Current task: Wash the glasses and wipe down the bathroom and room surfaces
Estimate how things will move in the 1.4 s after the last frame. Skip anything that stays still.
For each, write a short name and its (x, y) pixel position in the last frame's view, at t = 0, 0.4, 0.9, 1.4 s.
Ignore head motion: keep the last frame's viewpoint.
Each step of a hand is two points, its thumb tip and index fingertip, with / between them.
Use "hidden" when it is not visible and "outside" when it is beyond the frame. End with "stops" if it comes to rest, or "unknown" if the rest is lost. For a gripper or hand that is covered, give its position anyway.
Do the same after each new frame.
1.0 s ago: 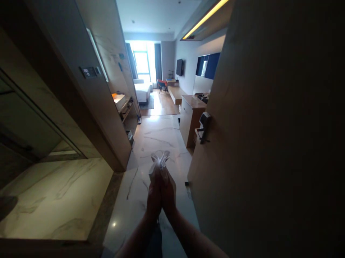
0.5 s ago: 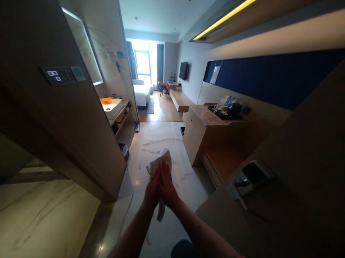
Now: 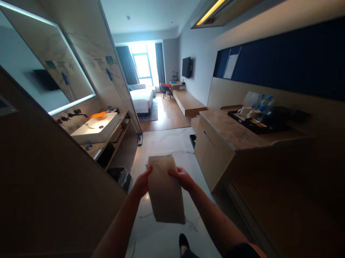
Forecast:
white folded towel: (165, 188) (147, 140) (152, 138) (157, 138)
left hand: (154, 166)/(160, 168) (144, 135)/(145, 137) unknown
right hand: (170, 173)/(166, 173) (148, 133)/(149, 136) (155, 139)/(155, 141) (158, 136)/(159, 139)

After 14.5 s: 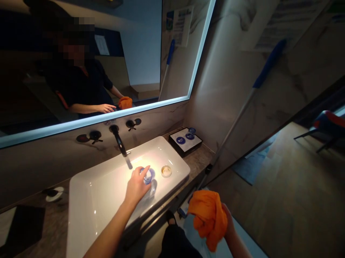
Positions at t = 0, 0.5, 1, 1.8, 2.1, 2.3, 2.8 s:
orange cleaning cloth: (208, 216) (216, 196) (192, 168) (183, 166) (179, 165) (179, 165) hidden
clear bluish drinking glass: (147, 176) (177, 164) (175, 169) (176, 174) (176, 174) (176, 174) hidden
left hand: (147, 181)/(148, 166) (179, 167)/(178, 156) (178, 167)/(172, 159) (156, 180)/(154, 176) outside unknown
right hand: (219, 200)/(206, 202) (225, 170)/(215, 178) (191, 156)/(188, 155) unknown

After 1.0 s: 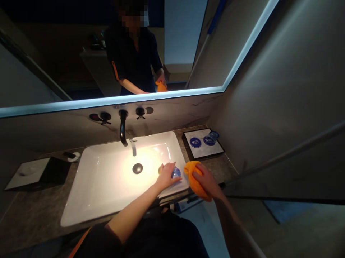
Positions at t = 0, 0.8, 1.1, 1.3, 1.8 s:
orange cleaning cloth: (196, 179) (184, 175) (179, 173) (179, 173) hidden
left hand: (177, 175)/(174, 162) (146, 182)/(147, 175) outside unknown

